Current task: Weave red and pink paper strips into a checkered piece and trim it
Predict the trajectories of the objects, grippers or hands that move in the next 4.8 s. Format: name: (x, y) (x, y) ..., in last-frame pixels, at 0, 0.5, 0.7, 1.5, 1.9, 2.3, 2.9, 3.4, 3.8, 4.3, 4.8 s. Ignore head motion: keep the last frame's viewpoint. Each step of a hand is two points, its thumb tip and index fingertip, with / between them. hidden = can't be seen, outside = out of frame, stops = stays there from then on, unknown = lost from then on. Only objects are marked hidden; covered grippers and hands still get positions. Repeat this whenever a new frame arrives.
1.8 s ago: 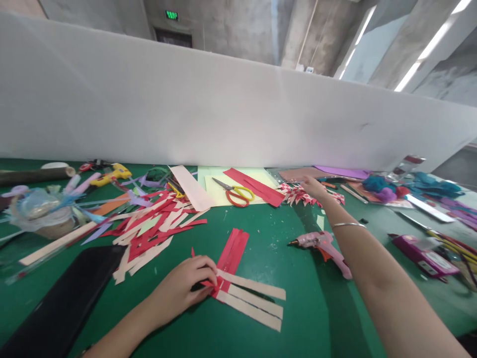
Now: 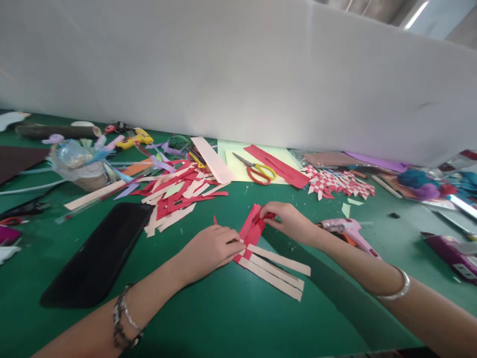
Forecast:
right hand: (268, 220)/(262, 222) (264, 216)/(261, 215) (263, 215)/(261, 215) (268, 212)/(268, 206) (272, 210)/(272, 212) (269, 209)/(269, 210) (266, 210)/(266, 212) (270, 206)/(265, 206) (262, 243)/(247, 246) (264, 237)/(249, 236) (271, 223)/(257, 220)

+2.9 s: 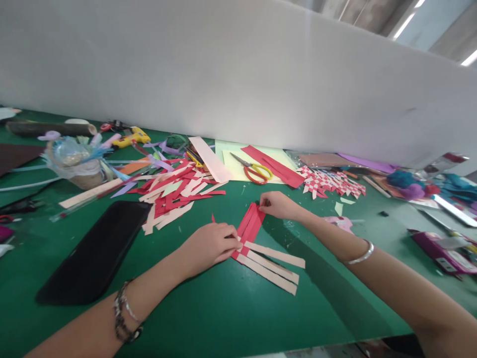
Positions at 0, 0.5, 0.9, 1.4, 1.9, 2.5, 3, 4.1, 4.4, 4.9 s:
red and pink woven paper strips: (251, 250) (252, 250) (251, 250) (252, 249) (252, 249) (251, 248) (249, 245) (241, 236) (228, 259) (229, 256)
left hand: (236, 248)/(240, 251) (234, 249)/(239, 251) (236, 249)/(239, 250) (236, 248)/(240, 250) (236, 248)/(240, 250) (236, 249)/(239, 250) (237, 260)/(236, 243) (216, 231)/(215, 239) (200, 257)/(193, 262) (223, 256)/(225, 237)
right hand: (262, 208)/(262, 210) (267, 205)/(261, 205) (258, 240)/(244, 243) (260, 235)/(246, 234) (268, 221)/(253, 219) (271, 205)/(264, 205) (285, 236)/(296, 241) (307, 262)/(294, 259) (284, 276)/(272, 268) (350, 234)/(356, 226)

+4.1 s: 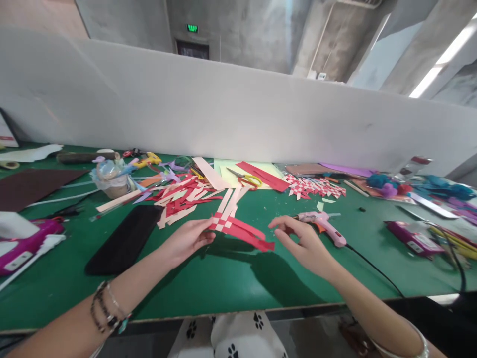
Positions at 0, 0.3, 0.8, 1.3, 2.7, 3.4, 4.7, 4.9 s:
red and pink woven paper strips: (233, 221) (223, 239) (225, 241) (226, 240) (223, 237) (222, 236) (226, 238) (227, 236)
pink hot glue gun: (321, 222) (321, 222) (321, 222) (320, 220) (241, 204) (241, 200) (246, 197) (246, 197)
left hand: (214, 218)/(214, 224) (202, 238)/(197, 245) (220, 240)/(222, 228) (221, 235)/(220, 235) (204, 250)/(215, 251) (199, 252)/(212, 251) (200, 266)/(215, 230) (200, 262)/(213, 227)
right hand: (277, 231)/(270, 232) (266, 249)/(257, 244) (327, 224)/(332, 218) (326, 224)/(328, 230) (245, 217)/(251, 209) (247, 212)/(257, 208) (252, 208)/(262, 204) (252, 209)/(262, 204)

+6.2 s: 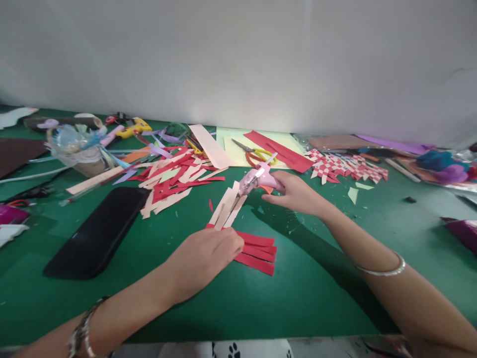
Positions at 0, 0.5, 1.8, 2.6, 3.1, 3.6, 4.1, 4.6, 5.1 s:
pink hot glue gun: (259, 180) (262, 180) (264, 178) (263, 179) (262, 179) (261, 179) (247, 191) stops
left hand: (240, 246)/(232, 259) (255, 246)/(243, 256) (245, 240)/(243, 237) (227, 211)/(222, 199) (225, 219)/(220, 217) (216, 227)/(214, 231) (212, 231)/(211, 237) (211, 231)/(209, 235) (210, 231)/(208, 234)
right hand: (262, 195)/(278, 190) (263, 196)/(275, 189) (266, 193)/(281, 188) (265, 195)/(279, 189) (266, 194)/(279, 189) (266, 193)/(278, 189) (256, 205)/(260, 194) (253, 208)/(254, 200) (257, 202)/(257, 199)

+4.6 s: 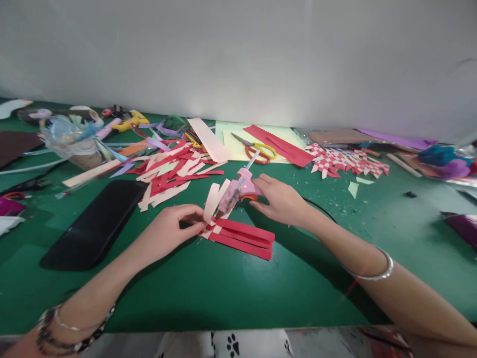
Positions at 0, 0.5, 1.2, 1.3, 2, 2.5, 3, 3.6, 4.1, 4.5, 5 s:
pink hot glue gun: (241, 188) (243, 186) (256, 177) (257, 176) (264, 170) (300, 159) (314, 186) stops
left hand: (209, 223)/(207, 228) (208, 224)/(206, 227) (210, 223)/(206, 227) (210, 223)/(205, 227) (209, 223)/(206, 227) (206, 224)/(207, 228) (205, 227)/(206, 230) (197, 246)/(206, 231) (201, 250)/(210, 236) (206, 257)/(214, 234) (217, 272)/(216, 231)
right hand: (251, 201)/(252, 193) (256, 196)/(255, 192) (267, 185)/(266, 184) (268, 184)/(268, 184) (274, 179)/(274, 177) (295, 175)/(305, 173) (230, 209)/(228, 174) (221, 195)/(224, 196) (218, 190)/(210, 176) (219, 189)/(213, 166) (227, 190)/(221, 184)

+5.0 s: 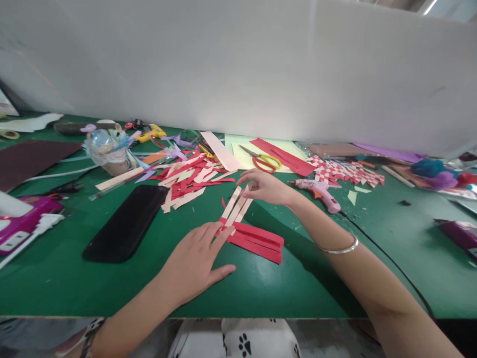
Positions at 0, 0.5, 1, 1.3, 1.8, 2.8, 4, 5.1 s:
left hand: (236, 265)/(232, 230) (244, 266)/(236, 228) (245, 266)/(236, 226) (246, 267)/(232, 224) (245, 265)/(230, 224) (244, 264)/(230, 226) (237, 280)/(235, 236) (235, 280)/(237, 235)
right hand: (242, 194)/(237, 189) (245, 196)/(239, 196) (246, 197)/(244, 199) (244, 198)/(243, 200) (248, 196)/(244, 197) (247, 194)/(243, 195) (247, 217)/(234, 215) (251, 212)/(246, 202)

